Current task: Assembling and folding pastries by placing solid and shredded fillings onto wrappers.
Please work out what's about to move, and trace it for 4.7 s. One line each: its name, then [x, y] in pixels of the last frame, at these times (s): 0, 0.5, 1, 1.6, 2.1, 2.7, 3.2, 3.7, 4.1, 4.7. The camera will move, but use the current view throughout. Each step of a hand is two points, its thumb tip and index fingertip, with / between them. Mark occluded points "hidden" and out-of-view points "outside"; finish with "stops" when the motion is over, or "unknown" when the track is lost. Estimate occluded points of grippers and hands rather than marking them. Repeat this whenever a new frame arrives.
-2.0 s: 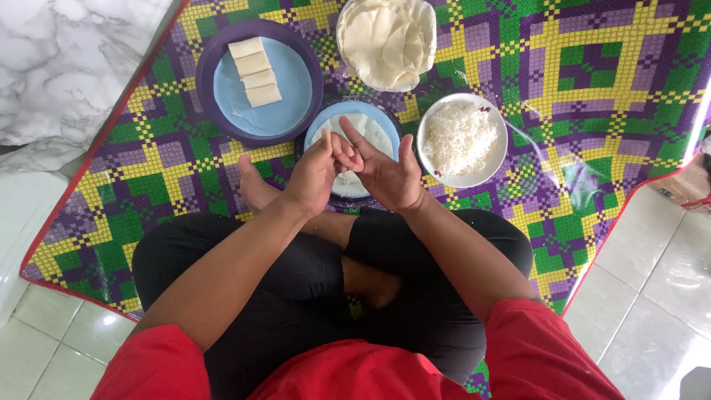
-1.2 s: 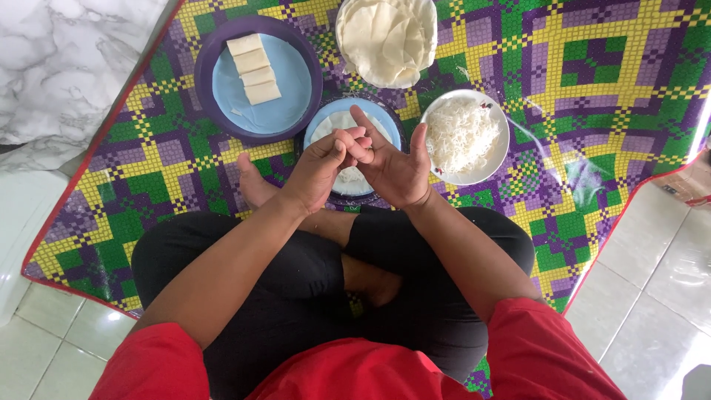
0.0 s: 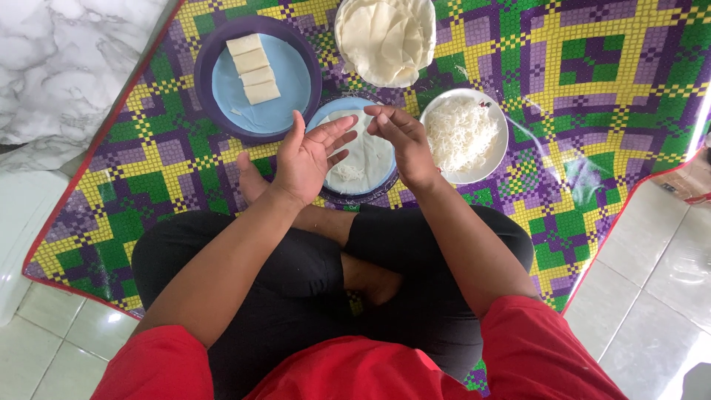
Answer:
left hand: [289, 110]/[352, 114] [344, 148]/[380, 136] [349, 175]/[369, 129] [379, 195]/[379, 136] [380, 184]/[375, 132] [336, 142]/[329, 126] [346, 150]/[329, 149] [351, 152]/[323, 159] stops
right hand: [382, 116]/[369, 108] [379, 127]/[361, 143] [369, 135]/[357, 132] [379, 126]/[363, 139] [375, 121]/[361, 133] [356, 136]/[361, 128] [357, 146]/[352, 157] stops

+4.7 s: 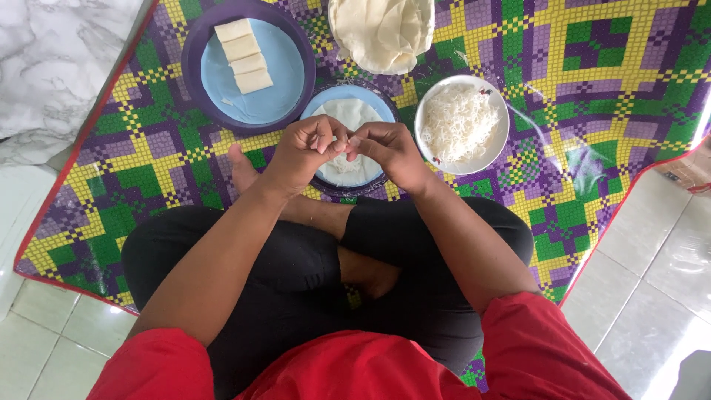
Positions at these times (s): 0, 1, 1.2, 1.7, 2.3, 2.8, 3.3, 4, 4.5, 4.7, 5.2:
left hand: [345, 140]/[321, 153] [313, 121]/[333, 116] [314, 120]/[336, 116] [309, 109]/[364, 120] [315, 113]/[368, 114] [304, 106]/[359, 110] [349, 147]/[354, 132] [452, 129]/[454, 120] [461, 124]/[455, 113] stops
right hand: [348, 140]/[348, 154] [363, 121]/[360, 119] [355, 126]/[354, 117] [362, 120]/[356, 124] [368, 112]/[358, 125] [373, 110]/[366, 121] [388, 148]/[378, 139] [497, 124]/[495, 111] [480, 120]/[477, 109] [480, 121]/[478, 109] [473, 125]/[471, 111]

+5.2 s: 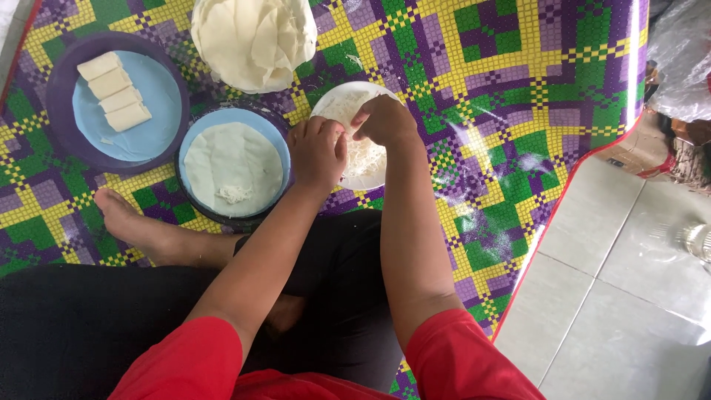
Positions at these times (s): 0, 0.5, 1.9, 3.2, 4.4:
pinch of shredded cheese: hidden hidden [340, 121] [322, 129] [166, 235]
left hand: [344, 136]/[339, 132] [342, 137]/[338, 128] [337, 136]/[332, 121] [325, 133]/[320, 135] [184, 236]/[182, 222]
right hand: [354, 139]/[351, 124] [347, 139]/[350, 124] [345, 126]/[344, 114] [330, 124]/[329, 120] [143, 240]/[147, 241]

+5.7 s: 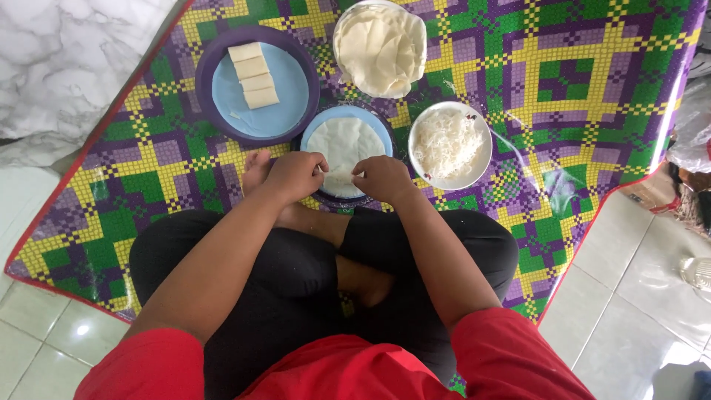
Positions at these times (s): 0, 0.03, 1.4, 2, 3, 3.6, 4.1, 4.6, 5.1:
left hand: [319, 170]/[324, 171] [319, 170]/[324, 171] [332, 166]/[337, 164] [341, 175]/[340, 165] [334, 173]/[338, 166] [335, 175]/[339, 164] [330, 176]/[337, 166] [329, 181]/[341, 170] [332, 179]/[343, 165]

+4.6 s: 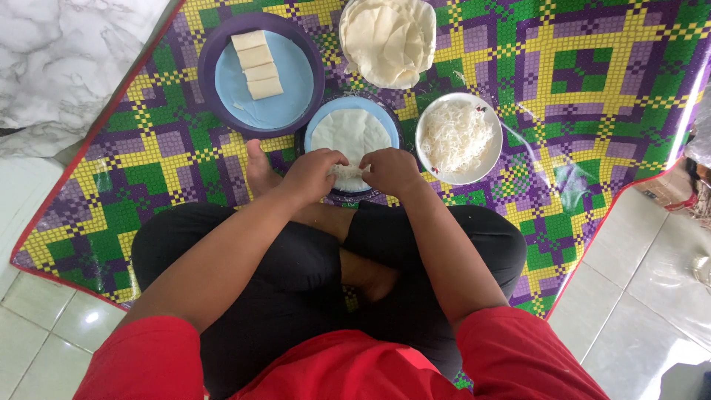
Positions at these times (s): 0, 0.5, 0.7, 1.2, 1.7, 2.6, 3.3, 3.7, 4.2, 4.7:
left hand: [334, 175]/[346, 163] [337, 173]/[348, 158] [335, 174]/[347, 159] [332, 170]/[343, 154] [333, 173]/[342, 158] [338, 166]/[341, 154] [343, 166]/[339, 164] [343, 161]/[340, 163] [341, 156]/[343, 158] [341, 154]/[343, 155]
right hand: [365, 171]/[364, 170] [362, 173]/[361, 165] [360, 174]/[359, 170] [357, 177]/[360, 169] [360, 173]/[354, 163] [359, 172]/[350, 165] [358, 174]/[344, 164] [352, 172]/[346, 164] [347, 168]/[346, 163] [346, 166]/[347, 164]

